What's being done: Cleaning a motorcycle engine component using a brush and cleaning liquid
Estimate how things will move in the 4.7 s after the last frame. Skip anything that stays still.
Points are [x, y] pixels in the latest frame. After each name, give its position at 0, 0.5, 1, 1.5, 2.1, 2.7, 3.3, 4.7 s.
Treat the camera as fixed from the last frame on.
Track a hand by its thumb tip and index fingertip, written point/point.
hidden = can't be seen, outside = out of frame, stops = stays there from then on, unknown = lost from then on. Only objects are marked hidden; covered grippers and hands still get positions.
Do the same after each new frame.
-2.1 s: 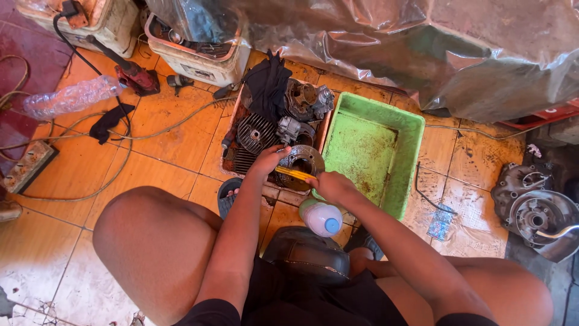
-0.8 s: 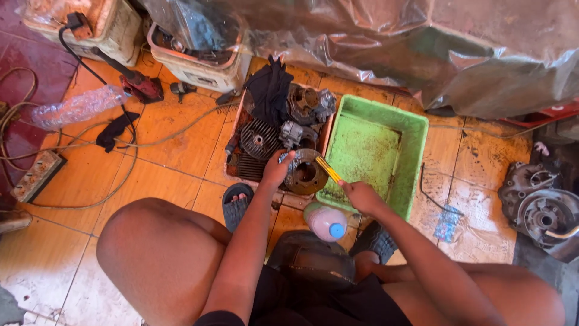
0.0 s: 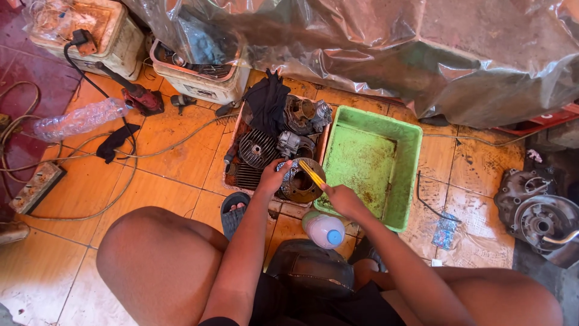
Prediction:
yellow-handled wire brush: [317, 179] [304, 170] [321, 172] [327, 178] [319, 168] [326, 181] [336, 197] [303, 203]
left hand: [292, 161]/[285, 161] [292, 179]/[282, 162] stops
right hand: [322, 188]/[329, 209] [310, 172]/[323, 189] [327, 178]/[339, 197] [335, 182]/[343, 204] [325, 176]/[330, 200] [331, 189]/[338, 214] [344, 202]/[357, 219] [310, 202]/[326, 211]

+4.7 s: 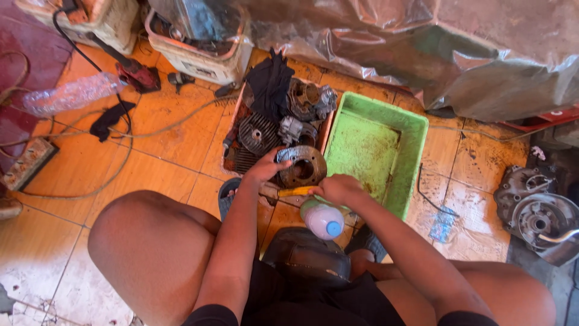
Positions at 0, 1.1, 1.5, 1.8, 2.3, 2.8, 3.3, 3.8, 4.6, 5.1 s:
yellow-handled wire brush: [301, 191] [294, 162] [312, 186] [327, 184] [322, 186] [290, 182] [296, 198] [286, 191] [277, 191] [270, 186]
left hand: [292, 164]/[283, 149] [270, 136]/[270, 146] [276, 140]/[271, 146] [290, 159]/[283, 148] [293, 152]/[282, 148] [258, 138]/[275, 150] [260, 136]/[273, 150] [255, 134]/[274, 149] [249, 139]/[275, 150] [253, 137]/[280, 151]
right hand: [308, 190]/[325, 199] [298, 166]/[311, 182] [321, 191]/[332, 206] [325, 220]/[338, 207] [334, 207]/[333, 204] [293, 198]/[286, 209] [305, 210]/[307, 221] [291, 208]/[294, 216] [273, 199]/[267, 210] [269, 190]/[259, 199]

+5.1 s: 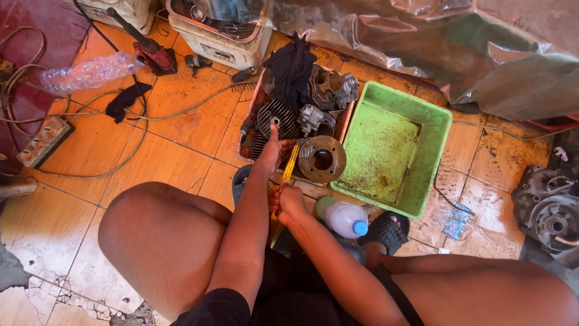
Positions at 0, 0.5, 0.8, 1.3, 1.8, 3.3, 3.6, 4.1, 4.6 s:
yellow-handled wire brush: [287, 176] [286, 181] [294, 158] [297, 175] [301, 181] [292, 153] [291, 153] [289, 154] [293, 185]
left hand: [269, 125]/[295, 141] [270, 130]/[286, 148] [272, 129]/[295, 150] [258, 131]/[288, 145] [259, 128]/[291, 142] [262, 139]/[287, 143] [262, 139]/[289, 143] [261, 137]/[282, 146] [260, 133]/[289, 141]
right hand: [286, 180]/[275, 188] [284, 188]/[276, 196] [291, 162]/[283, 169] [305, 183]/[305, 198] [310, 188]/[311, 202] [301, 177]/[302, 174] [304, 169]/[304, 169] [298, 178]/[302, 176] [302, 200]/[300, 193]

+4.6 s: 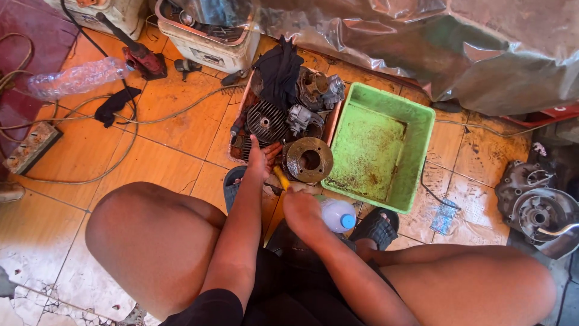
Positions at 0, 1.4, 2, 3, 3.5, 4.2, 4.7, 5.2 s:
yellow-handled wire brush: [285, 185] [318, 178] [330, 152] [316, 148] [326, 159] [338, 164] [326, 175] [352, 139]
left hand: [251, 134]/[280, 143] [270, 148]/[280, 140] [276, 149]/[282, 141] [282, 150]/[285, 146] [273, 149]/[282, 146] [275, 150]/[285, 145] [275, 149]/[285, 144] [281, 149]/[283, 146]
right hand: [294, 198]/[292, 192] [335, 191]/[324, 187] [343, 171]/[332, 159] [324, 168]/[317, 167] [341, 179]/[334, 177] [353, 185]/[342, 176] [343, 189]/[331, 184] [333, 158]/[348, 161]

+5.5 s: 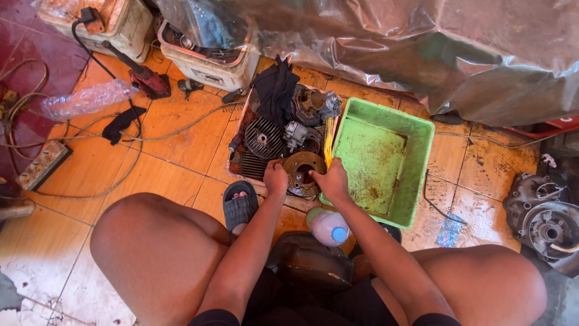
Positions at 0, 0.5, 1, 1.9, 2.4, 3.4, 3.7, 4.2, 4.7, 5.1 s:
plastic bottle with blue cap: [327, 225] [327, 225] [327, 225] [327, 225] [327, 225] [304, 217] [331, 188] [381, 195] [395, 202] [395, 208]
left hand: [277, 165]/[281, 161] [280, 160]/[285, 155] [286, 156]/[285, 155] [282, 156]/[282, 156] [283, 155]/[283, 156] [279, 152]/[280, 153] [281, 151]/[284, 152] [283, 153]/[284, 153] [287, 154]/[286, 153] [288, 154]/[287, 153]
right hand: [310, 173]/[330, 167] [315, 172]/[330, 166] [318, 163]/[334, 168] [332, 164]/[336, 153] [339, 188]/[337, 179] [304, 228]/[303, 215] [327, 195]/[333, 168] [368, 205]/[374, 185] [372, 204]/[378, 189] [370, 209]/[376, 194]

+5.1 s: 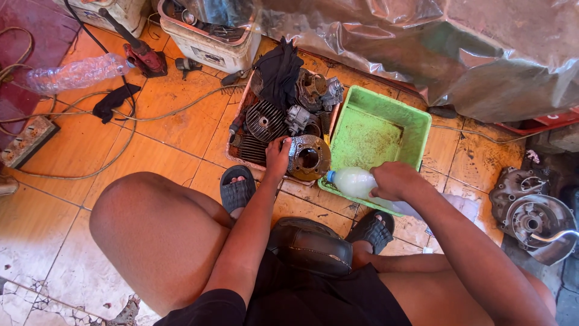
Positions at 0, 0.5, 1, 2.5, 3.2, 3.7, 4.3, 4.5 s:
plastic bottle with blue cap: [394, 193] [383, 196] [363, 185] [341, 199] [325, 211] [358, 231] [361, 220] [362, 232]
left hand: [290, 138]/[287, 138] [288, 139]/[287, 137] [285, 141]/[287, 138] [290, 142]/[288, 136] [279, 139]/[287, 134] [295, 146]/[287, 136] [280, 144]/[287, 134] [277, 142]/[286, 133]
right hand: [371, 193]/[376, 179] [359, 196]/[366, 184] [338, 184]/[345, 171] [326, 167]/[330, 177] [305, 177]/[310, 186] [334, 199]/[340, 206] [340, 185]/[346, 194] [339, 196]/[344, 203]

